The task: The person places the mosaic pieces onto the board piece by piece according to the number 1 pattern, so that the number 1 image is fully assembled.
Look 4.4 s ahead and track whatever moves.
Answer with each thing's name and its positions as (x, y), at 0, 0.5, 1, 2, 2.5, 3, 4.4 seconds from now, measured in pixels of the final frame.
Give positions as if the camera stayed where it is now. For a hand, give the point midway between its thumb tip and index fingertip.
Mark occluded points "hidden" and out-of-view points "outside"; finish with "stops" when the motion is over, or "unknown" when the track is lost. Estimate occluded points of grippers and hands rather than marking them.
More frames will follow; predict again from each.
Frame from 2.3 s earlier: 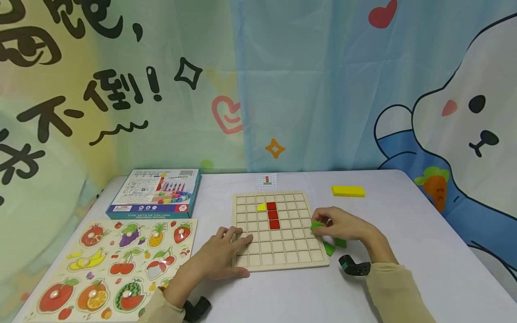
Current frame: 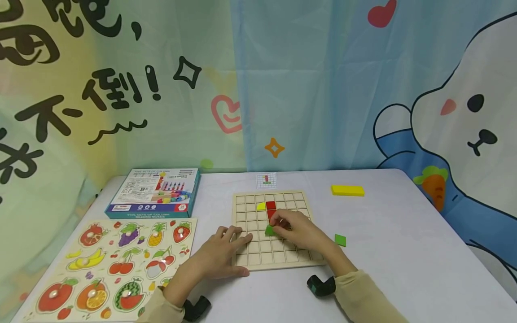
right hand: (278, 226) (274, 229) (271, 228) (272, 230) (278, 224) (296, 218) (331, 244)

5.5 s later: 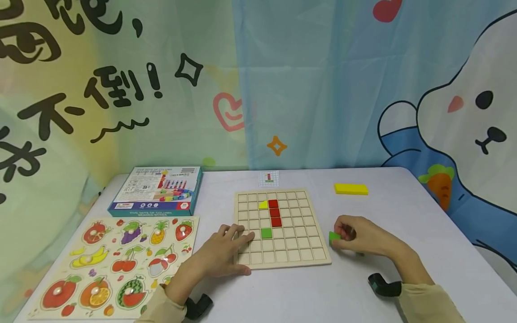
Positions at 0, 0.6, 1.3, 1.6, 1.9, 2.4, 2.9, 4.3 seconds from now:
green square mosaic tile: (334, 237) (322, 235) (308, 231) (301, 230) (293, 231) (281, 231) stops
right hand: (340, 238) (328, 236) (313, 233) (306, 232) (299, 232) (288, 232) (285, 232) (291, 230)

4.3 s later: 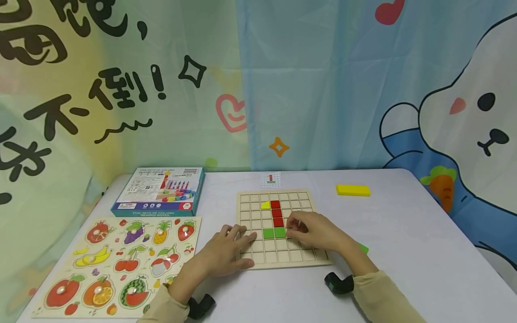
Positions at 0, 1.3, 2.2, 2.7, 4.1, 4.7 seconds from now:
green square mosaic tile: (364, 249) (364, 249) (361, 248) (360, 248) (340, 235) (327, 231)
right hand: (293, 231) (336, 231) (357, 246) (358, 248) (339, 233) (326, 230)

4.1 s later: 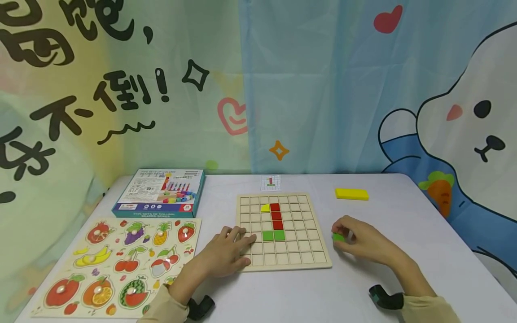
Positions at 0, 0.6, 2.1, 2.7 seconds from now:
green square mosaic tile: (338, 238) (326, 233) (296, 233) (290, 234)
right hand: (338, 236) (325, 233) (296, 233) (292, 234)

